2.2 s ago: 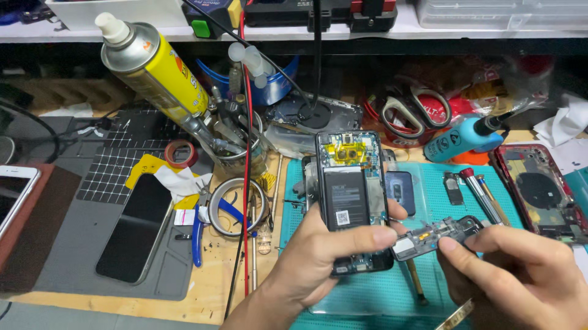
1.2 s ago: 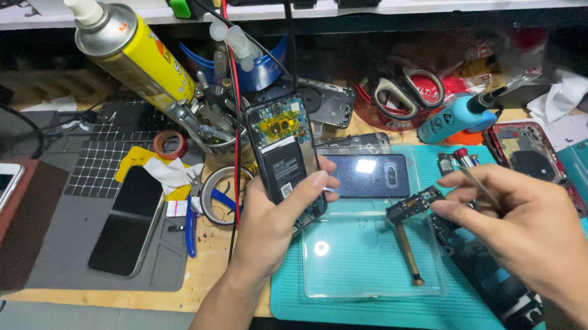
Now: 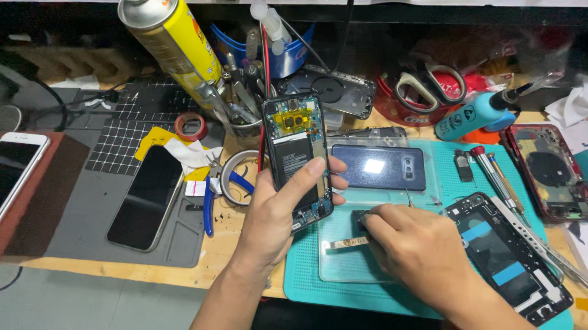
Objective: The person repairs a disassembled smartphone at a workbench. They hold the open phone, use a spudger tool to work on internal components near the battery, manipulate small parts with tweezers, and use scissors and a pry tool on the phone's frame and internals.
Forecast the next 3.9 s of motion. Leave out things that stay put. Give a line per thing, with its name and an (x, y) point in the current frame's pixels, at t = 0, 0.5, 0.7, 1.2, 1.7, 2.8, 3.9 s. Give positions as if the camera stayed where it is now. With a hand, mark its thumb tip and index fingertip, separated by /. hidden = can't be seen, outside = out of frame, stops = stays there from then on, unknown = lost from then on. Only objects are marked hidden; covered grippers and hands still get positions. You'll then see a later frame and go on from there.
open smartphone with exposed battery: (298, 161) (298, 166) (296, 167) (294, 172) (288, 170) (300, 166) (317, 170)
small black phone speaker module: (361, 221) (383, 206) (391, 201) (379, 211) (366, 221) (366, 237) (367, 234)
flat metal pry tool: (351, 243) (385, 205) (408, 188) (370, 221) (349, 269) (384, 237) (388, 256)
left hand: (316, 162)/(332, 160) (317, 167)/(334, 163) (315, 167)/(332, 161) (312, 171)/(329, 167) (303, 170)/(323, 166) (318, 168)/(336, 167) (336, 172)/(350, 169)
right hand: (369, 237)/(374, 228) (399, 216)/(392, 195) (407, 203)/(408, 196) (381, 230)/(379, 212) (375, 262)/(377, 253) (397, 253)/(391, 227) (406, 258)/(410, 241)

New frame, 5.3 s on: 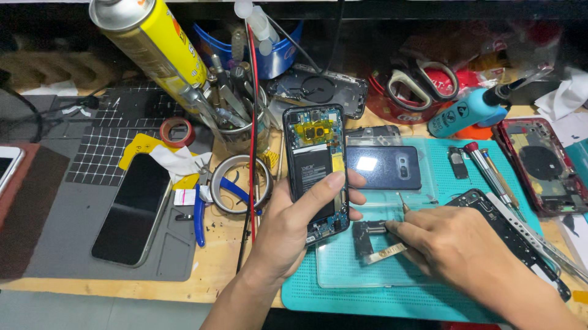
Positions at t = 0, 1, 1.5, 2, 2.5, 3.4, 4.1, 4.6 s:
open smartphone with exposed battery: (316, 172) (353, 182) (372, 183) (358, 162) (350, 169) (354, 165) (370, 168) (368, 172)
small black phone speaker module: (369, 233) (363, 246) (363, 246) (363, 246) (363, 246) hidden hidden hidden
flat metal pry tool: (385, 253) (452, 212) (466, 191) (457, 194) (468, 185) (478, 201) (466, 208) (453, 229)
left hand: (336, 175)/(352, 172) (314, 150)/(384, 166) (334, 155)/(398, 159) (318, 145)/(359, 133) (366, 196)/(364, 172) (367, 190)/(367, 167) (377, 204)/(374, 172) (379, 203)/(377, 168)
right hand: (410, 252)/(392, 224) (425, 209)/(421, 183) (431, 198)/(425, 178) (420, 213)/(414, 200) (421, 199)/(415, 185) (437, 215)/(411, 212) (429, 216)/(407, 213) (422, 228)/(406, 218)

